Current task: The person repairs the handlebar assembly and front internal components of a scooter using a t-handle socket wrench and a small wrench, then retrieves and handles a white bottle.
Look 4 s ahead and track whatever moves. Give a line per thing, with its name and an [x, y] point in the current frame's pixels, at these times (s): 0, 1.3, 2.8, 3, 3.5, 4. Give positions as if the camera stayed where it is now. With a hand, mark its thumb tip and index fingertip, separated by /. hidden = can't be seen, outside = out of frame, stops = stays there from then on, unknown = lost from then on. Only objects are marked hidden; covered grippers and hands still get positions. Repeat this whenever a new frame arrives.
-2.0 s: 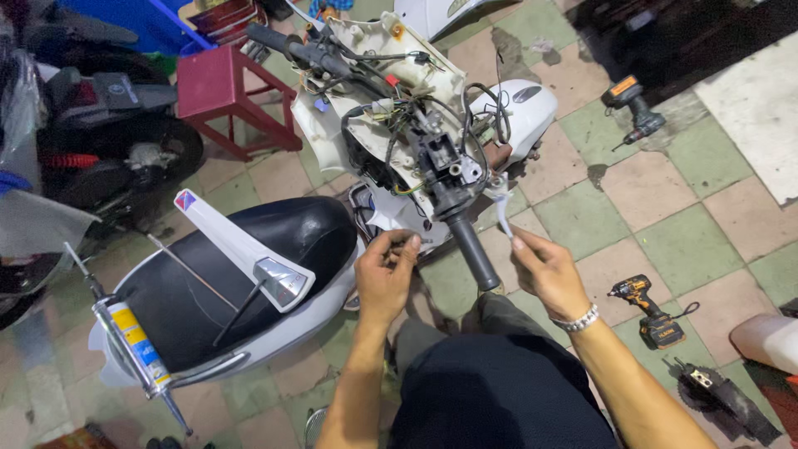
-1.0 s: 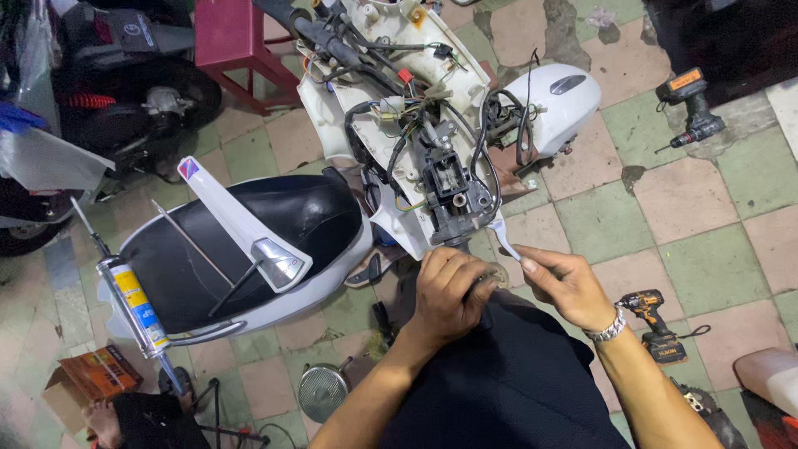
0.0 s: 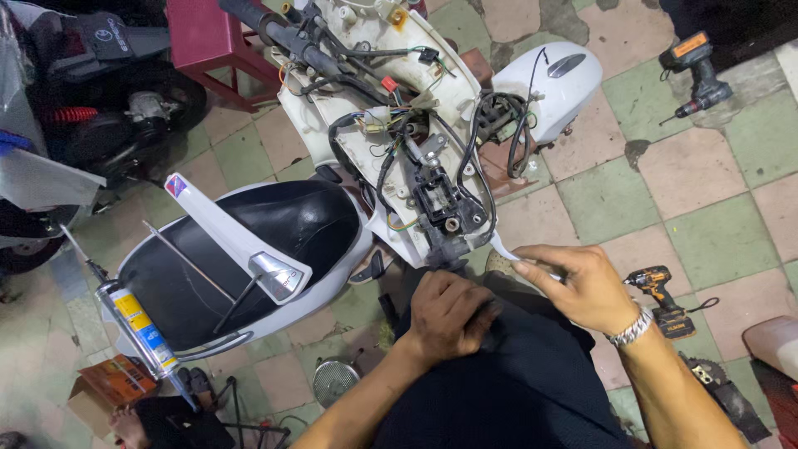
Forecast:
scooter handlebar assembly: [389, 122] [391, 92] [399, 89] [401, 83] [410, 78] [431, 68]
left hand: [497, 306]/[488, 294] [505, 306]/[488, 296] [503, 305]/[485, 296] [504, 305]/[486, 296] [505, 305]/[488, 298] [516, 307]/[503, 293]

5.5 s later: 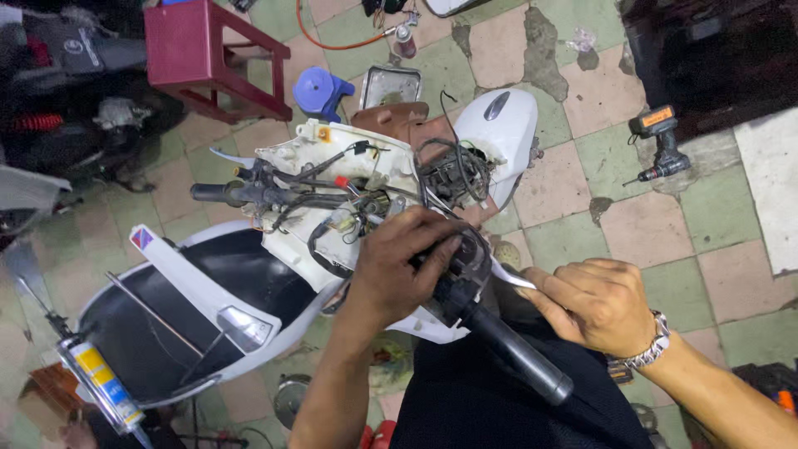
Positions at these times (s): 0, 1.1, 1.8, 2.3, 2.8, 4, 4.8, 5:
silver brake lever: [514, 279] [521, 258] [518, 257] [517, 258] [523, 262] [531, 280] [572, 292] [574, 298]
scooter handlebar assembly: [352, 206] [354, 207] [357, 206] [364, 206] [366, 208] [362, 222] [367, 236] [369, 239]
left hand: [455, 243]/[462, 222] [464, 234]/[468, 216] [478, 231]/[476, 217] [480, 240]/[476, 219] [474, 261]/[477, 232] [379, 324]/[385, 314] [423, 274]/[428, 223] [427, 274]/[428, 227]
right hand: [530, 291]/[530, 275] [541, 269]/[542, 252] [538, 270]/[536, 249] [538, 272]/[536, 252] [547, 277]/[536, 253] [535, 313]/[547, 293] [533, 327]/[563, 274] [533, 333]/[561, 279]

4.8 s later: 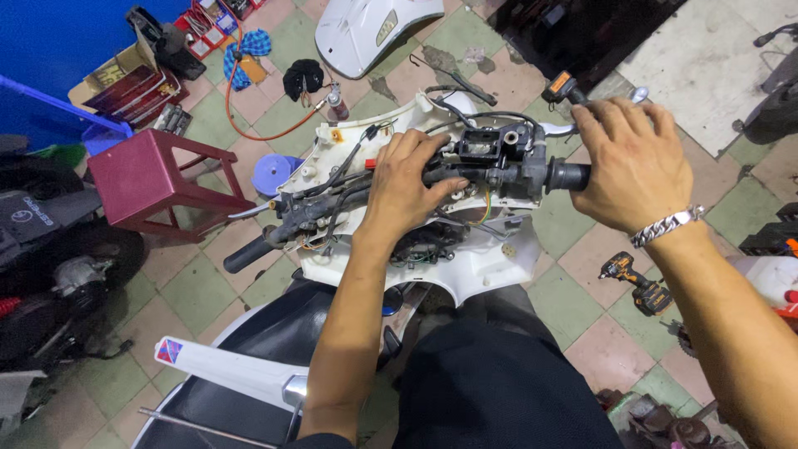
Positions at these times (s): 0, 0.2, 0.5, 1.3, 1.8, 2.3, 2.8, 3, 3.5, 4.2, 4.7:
silver brake lever: [594, 117] [599, 114] [595, 117] [597, 117] [599, 116] [595, 118] [596, 115] [595, 114] [599, 113] [594, 120] [609, 111]
left hand: [463, 188]/[446, 137] [467, 185]/[447, 138] [499, 198]/[482, 118] [504, 194]/[483, 118] [500, 201]/[468, 111] [421, 158]/[420, 145] [431, 158]/[427, 152] [431, 158]/[427, 153] [433, 148]/[422, 130] [419, 172]/[426, 154] [388, 188]/[385, 174]
right hand: [580, 176]/[577, 107] [584, 176]/[579, 104] [586, 181]/[573, 110] [587, 178]/[578, 111] [589, 182]/[577, 113] [587, 180]/[573, 113] [587, 181]/[574, 115] [585, 179]/[573, 113] [593, 177]/[574, 116] [589, 186]/[573, 123] [600, 180]/[605, 123]

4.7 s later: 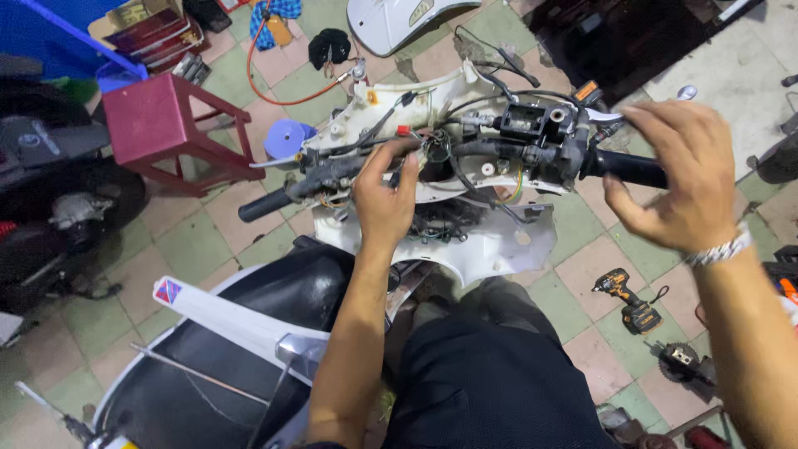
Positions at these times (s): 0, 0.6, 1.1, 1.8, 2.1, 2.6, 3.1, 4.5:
T-handle socket wrench: [208, 377] [208, 377] [192, 408] [455, 306] [464, 287] [469, 282] [461, 280] [449, 284]
silver brake lever: [633, 112] hidden hidden [631, 132] [631, 132] [631, 132] [631, 132] [643, 129]
scooter handlebar assembly: [421, 155] [404, 156] stops
left hand: [413, 157]/[412, 144] [446, 362]/[447, 349] [249, 438]/[234, 431] [417, 408]/[421, 385] [424, 400]/[438, 378] [457, 407]/[449, 383] [452, 410]/[438, 380] [419, 407]/[413, 371]
right hand: [616, 174]/[631, 117] [474, 388]/[459, 368] [424, 427]/[412, 404] [470, 301]/[452, 284] [475, 287]/[460, 277] [471, 311]/[456, 290] [455, 336]/[437, 320] [615, 180]/[594, 116]

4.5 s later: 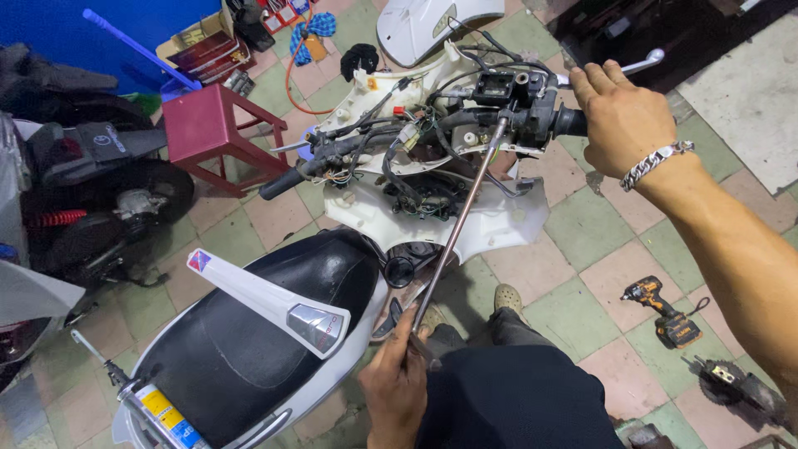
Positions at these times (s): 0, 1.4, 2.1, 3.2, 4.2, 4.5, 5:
T-handle socket wrench: [451, 243] [468, 254] [481, 254] [487, 250] [491, 259] [480, 258] [485, 254]
left hand: [412, 338]/[407, 305] [416, 341]/[435, 330] [448, 352]/[458, 318] [450, 349]/[443, 335] [477, 332]/[470, 310] [452, 328]/[442, 280] [425, 321]/[459, 316]
right hand: [603, 130]/[579, 70] [522, 210]/[518, 160] [481, 245]/[497, 225] [458, 255]/[452, 272] [463, 254]/[461, 266] [474, 214]/[470, 211] [484, 206]/[482, 206]

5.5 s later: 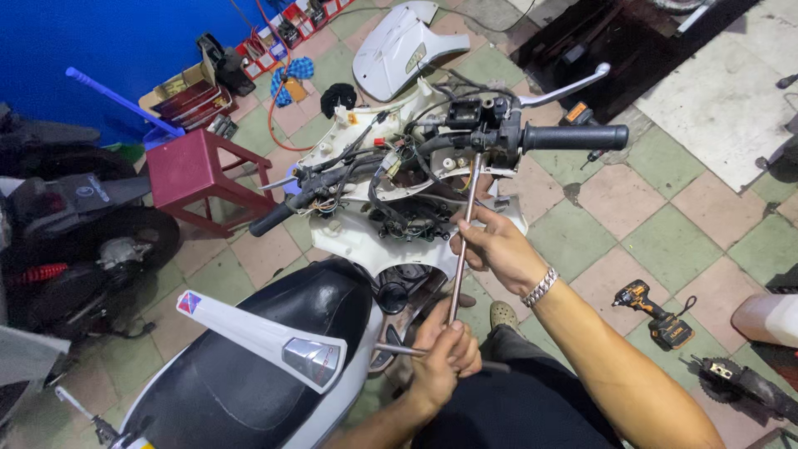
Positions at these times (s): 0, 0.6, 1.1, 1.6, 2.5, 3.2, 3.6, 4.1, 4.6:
T-handle socket wrench: [463, 259] [459, 260] [456, 251] [456, 255] [281, 413] [204, 403] [258, 376] stops
left hand: [458, 324]/[471, 301] [461, 334]/[468, 307] [440, 322]/[457, 302] [442, 319]/[463, 303] [337, 420]/[354, 423] [264, 434]/[262, 439] [360, 386]/[358, 389] [528, 310]/[514, 309] [517, 295]/[504, 299]
right hand: [461, 224]/[452, 222] [458, 222]/[454, 227] [452, 213]/[452, 223] [457, 212]/[453, 224] [322, 372]/[312, 359] [318, 424]/[317, 406] [454, 341]/[448, 332] [532, 285]/[523, 280] [518, 278]/[509, 276]

